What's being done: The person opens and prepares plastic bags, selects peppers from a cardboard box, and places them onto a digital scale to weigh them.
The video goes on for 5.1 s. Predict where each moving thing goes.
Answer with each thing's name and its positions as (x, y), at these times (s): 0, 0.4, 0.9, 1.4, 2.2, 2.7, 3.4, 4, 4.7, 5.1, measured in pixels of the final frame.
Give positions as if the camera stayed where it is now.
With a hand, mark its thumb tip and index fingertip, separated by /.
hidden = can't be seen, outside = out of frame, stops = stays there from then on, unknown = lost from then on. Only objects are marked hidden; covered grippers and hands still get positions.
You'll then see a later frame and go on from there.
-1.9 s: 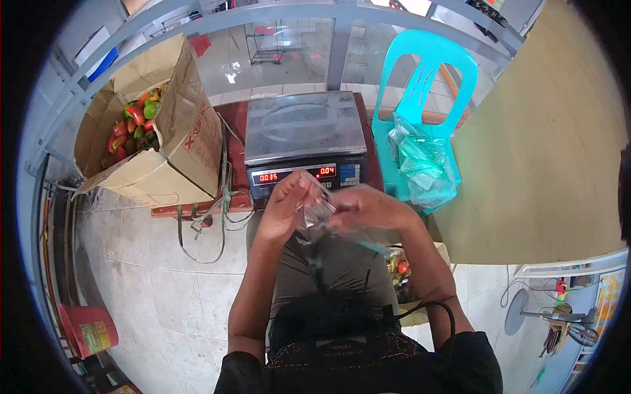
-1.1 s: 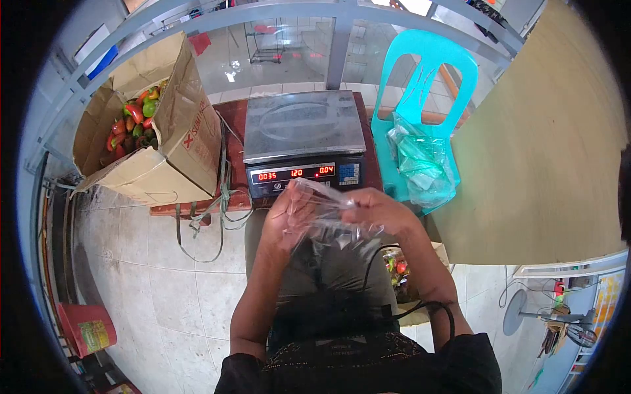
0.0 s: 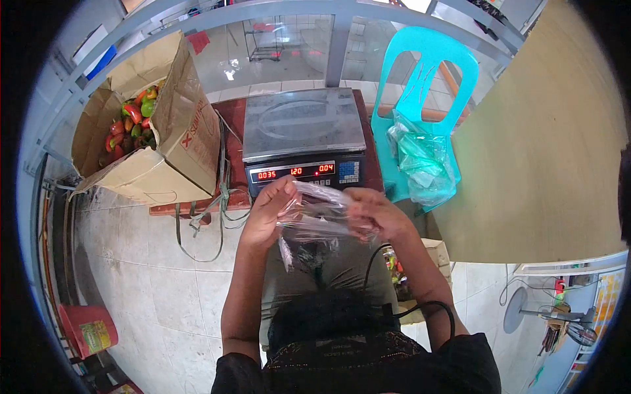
clear plastic bag: (320, 217) (318, 217) (326, 208) (322, 199) (321, 199) (316, 200) (322, 210) (323, 204) (322, 199) (326, 203)
green pepper: (148, 107) (148, 107) (148, 107) (148, 107) (148, 107) (148, 107) (148, 107) (148, 107) (150, 115) (134, 61)
left hand: (293, 186)/(293, 197) (289, 196)/(292, 206) (302, 205)/(305, 197) (298, 214)/(305, 199) (286, 198)/(290, 184) (282, 209)/(283, 198) (296, 213)/(298, 205) (300, 210)/(301, 203) (301, 208)/(301, 200) (306, 208)/(304, 203)
right hand: (357, 198)/(351, 207) (340, 223)/(342, 219) (346, 224)/(352, 206) (350, 192)/(351, 174) (355, 189)/(350, 178) (348, 192)/(345, 180) (119, 101)/(121, 95) (154, 113)/(144, 92) (154, 123)/(147, 109) (130, 66)/(134, 56)

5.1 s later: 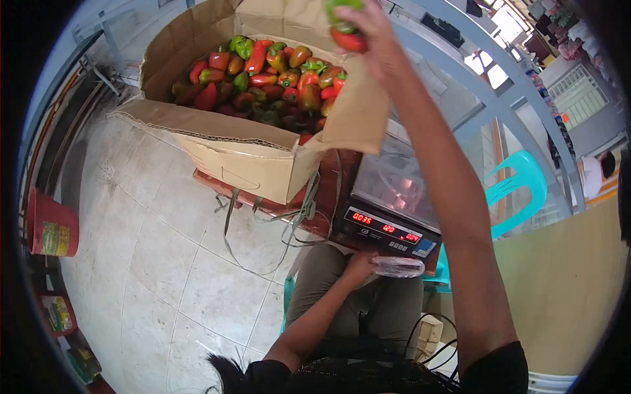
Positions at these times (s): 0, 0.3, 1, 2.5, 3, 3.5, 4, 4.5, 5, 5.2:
green pepper: (342, 12) (443, 120) (420, 184) hidden hidden hidden (420, 186) stops
small dark red pepper: (348, 40) (451, 153) hidden hidden hidden hidden (439, 202) stops
long red pepper: (256, 59) (256, 59) (256, 59) (256, 59) (258, 67) (276, 51) (431, 151) (402, 180) (394, 175) (394, 175)
yellow-orange pepper: hidden hidden hidden hidden hidden hidden hidden hidden (427, 158) (442, 163)
right hand: (338, 12)/(338, 3) (447, 130)/(442, 118) (417, 194)/(426, 171) (259, 63)/(255, 50) (267, 82)/(252, 59) (283, 54)/(273, 47) (431, 163)/(430, 142) (403, 186)/(399, 179) (431, 168)/(427, 153) (445, 168)/(447, 157)

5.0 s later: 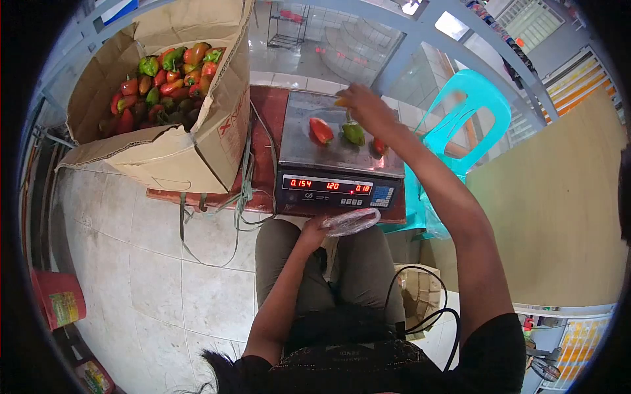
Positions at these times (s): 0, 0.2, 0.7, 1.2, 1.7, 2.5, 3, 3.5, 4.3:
yellow-orange pepper: (342, 101) (366, 103) (374, 79) (149, 65) hidden hidden hidden hidden hidden
orange-red and green pepper: hidden hidden hidden hidden hidden (209, 27) (374, 115) (366, 123) (368, 125)
right hand: (351, 111)/(340, 96) (371, 107)/(370, 95) (375, 80)/(377, 72) (144, 38)/(149, 46) (216, 62)/(220, 57) (215, 10)/(218, 16) (370, 114)/(377, 111) (356, 120)/(362, 113) (327, 142)/(322, 133)

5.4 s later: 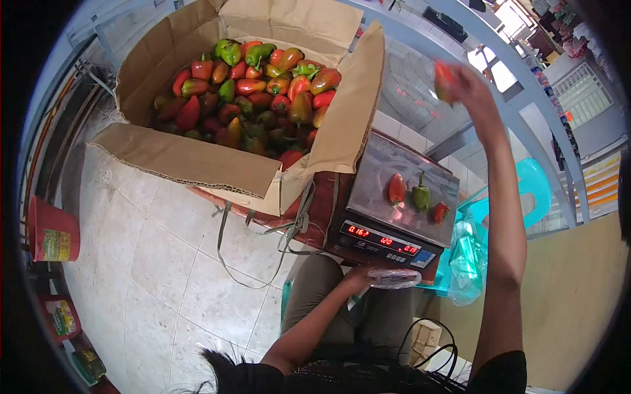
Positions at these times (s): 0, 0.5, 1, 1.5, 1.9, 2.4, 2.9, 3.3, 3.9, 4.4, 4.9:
clear plastic bag: (393, 279) (395, 279) (379, 279) (376, 276) (385, 276) (392, 269) (406, 284) (411, 290) (399, 301) (387, 300) (390, 306)
orange-red and green pepper: (446, 82) (369, 74) (294, 77) (237, 87) (243, 91) (249, 96) stops
small red-green pepper: (195, 87) (195, 87) (195, 87) (195, 87) (188, 91) (230, 39) (449, 189) (437, 185) (431, 193) stops
left hand: (376, 281)/(378, 267) (376, 282)/(380, 267) (380, 280)/(384, 266) (377, 277)/(382, 264) (381, 277)/(382, 264) (371, 275)/(379, 266) (390, 287)/(392, 284) (395, 293)/(394, 292) (384, 307)/(387, 301) (368, 302)/(374, 297) (372, 301)/(376, 298)
right hand: (445, 81)/(442, 72) (255, 96)/(249, 92) (241, 102)/(241, 101) (237, 72)/(248, 82) (195, 92)/(176, 87) (208, 64)/(219, 42) (449, 196)/(458, 189) (436, 188)/(447, 181) (464, 226)/(470, 221) (459, 232)/(461, 229) (443, 198)/(447, 193)

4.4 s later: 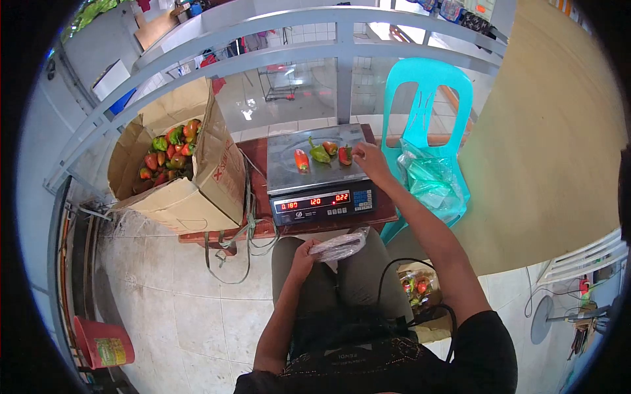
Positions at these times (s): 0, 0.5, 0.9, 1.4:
right hand: (354, 157)/(355, 154) (328, 143)/(331, 138) (320, 141)/(322, 132) (315, 158)/(309, 147)

